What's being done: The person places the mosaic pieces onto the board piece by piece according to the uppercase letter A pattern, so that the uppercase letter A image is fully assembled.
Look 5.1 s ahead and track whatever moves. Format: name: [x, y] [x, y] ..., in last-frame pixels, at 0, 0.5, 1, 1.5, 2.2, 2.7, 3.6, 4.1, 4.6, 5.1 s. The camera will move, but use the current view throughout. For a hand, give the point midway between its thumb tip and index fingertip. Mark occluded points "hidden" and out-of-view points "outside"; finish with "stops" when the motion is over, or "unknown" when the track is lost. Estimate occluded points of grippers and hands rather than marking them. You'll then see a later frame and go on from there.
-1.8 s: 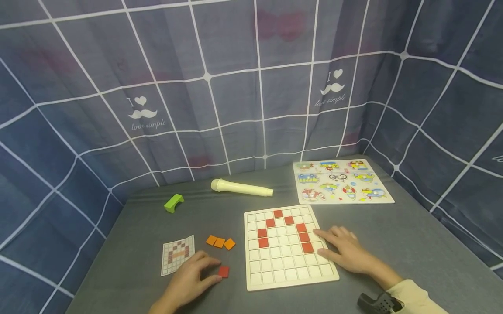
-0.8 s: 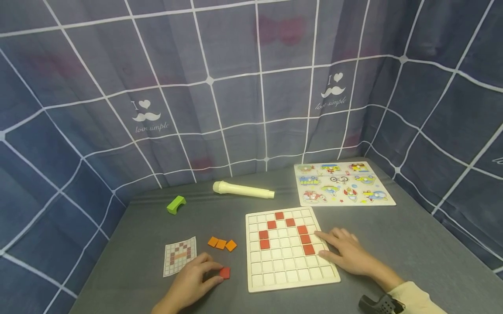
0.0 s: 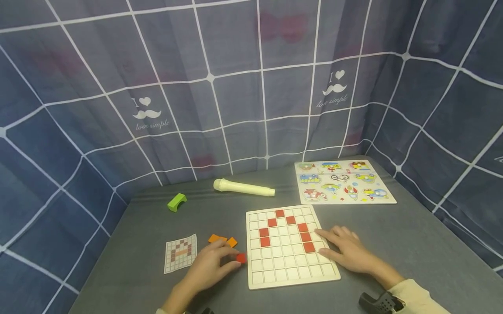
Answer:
red square mosaic tile: [241, 258] [260, 253] [265, 251] stops
left hand: [238, 264] [257, 257] [261, 254] [262, 254] [263, 255] [262, 255] [263, 256] [262, 256] [260, 255] [230, 250]

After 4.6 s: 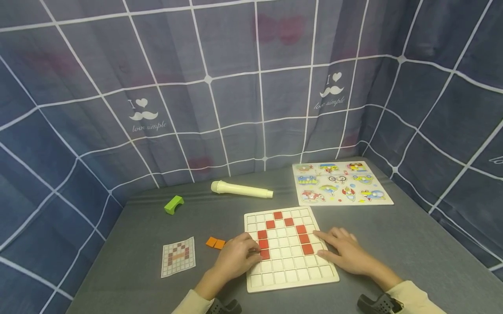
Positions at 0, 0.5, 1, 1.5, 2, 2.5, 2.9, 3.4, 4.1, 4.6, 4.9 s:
orange square mosaic tile: [211, 242] [211, 242] [211, 242] [211, 242] [212, 243] [211, 244] [208, 247] [231, 250] [258, 247] [275, 242] [279, 239]
left hand: [259, 258] [228, 252] [207, 249] [208, 245] [207, 247] [206, 249] [202, 252] [225, 254] [255, 251] [270, 244] [275, 241]

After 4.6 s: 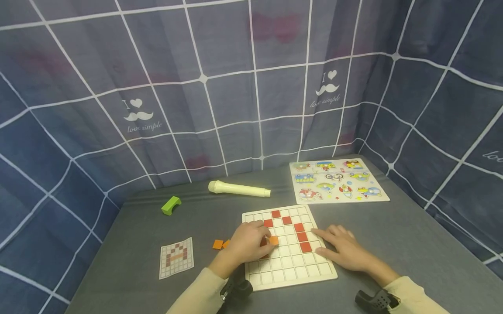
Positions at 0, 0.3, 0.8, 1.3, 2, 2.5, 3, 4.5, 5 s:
orange square mosaic tile: [273, 241] [277, 237] [286, 236] [290, 237] stops
left hand: [268, 243] [273, 240] [283, 239] [287, 241] [289, 242] [290, 243] [291, 242] [289, 243] [250, 244]

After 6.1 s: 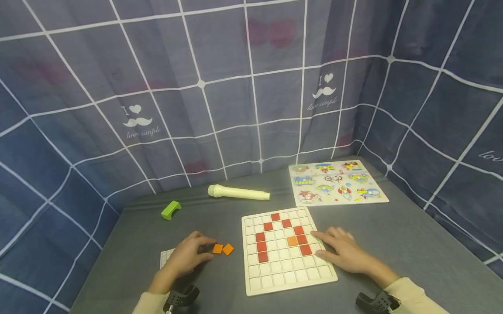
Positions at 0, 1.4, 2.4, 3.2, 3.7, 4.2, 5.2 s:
orange square mosaic tile: [218, 249] [218, 245] [261, 241] [278, 243] stops
left hand: [211, 254] [214, 251] [257, 246] [275, 248] [277, 246] stops

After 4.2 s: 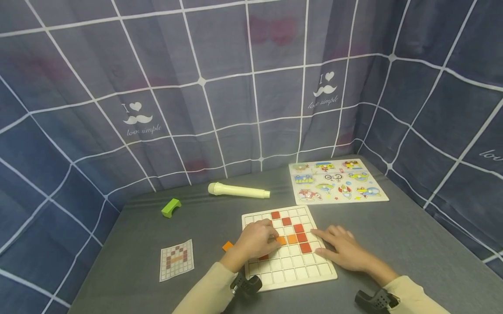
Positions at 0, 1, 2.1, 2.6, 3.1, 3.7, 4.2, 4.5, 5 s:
left hand: [278, 244] [279, 245] [280, 245] [280, 246] [257, 244] [225, 251] stops

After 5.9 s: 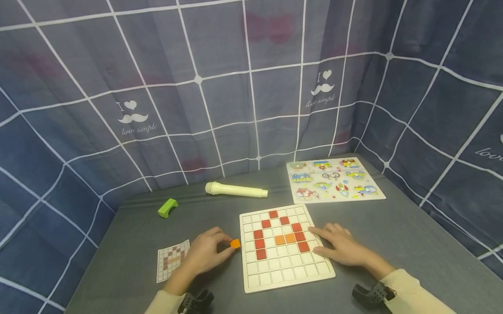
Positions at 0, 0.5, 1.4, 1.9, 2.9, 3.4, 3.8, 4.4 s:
orange square mosaic tile: [235, 243] [247, 244] [268, 242] stops
left hand: [230, 249] [242, 248] [263, 247] stops

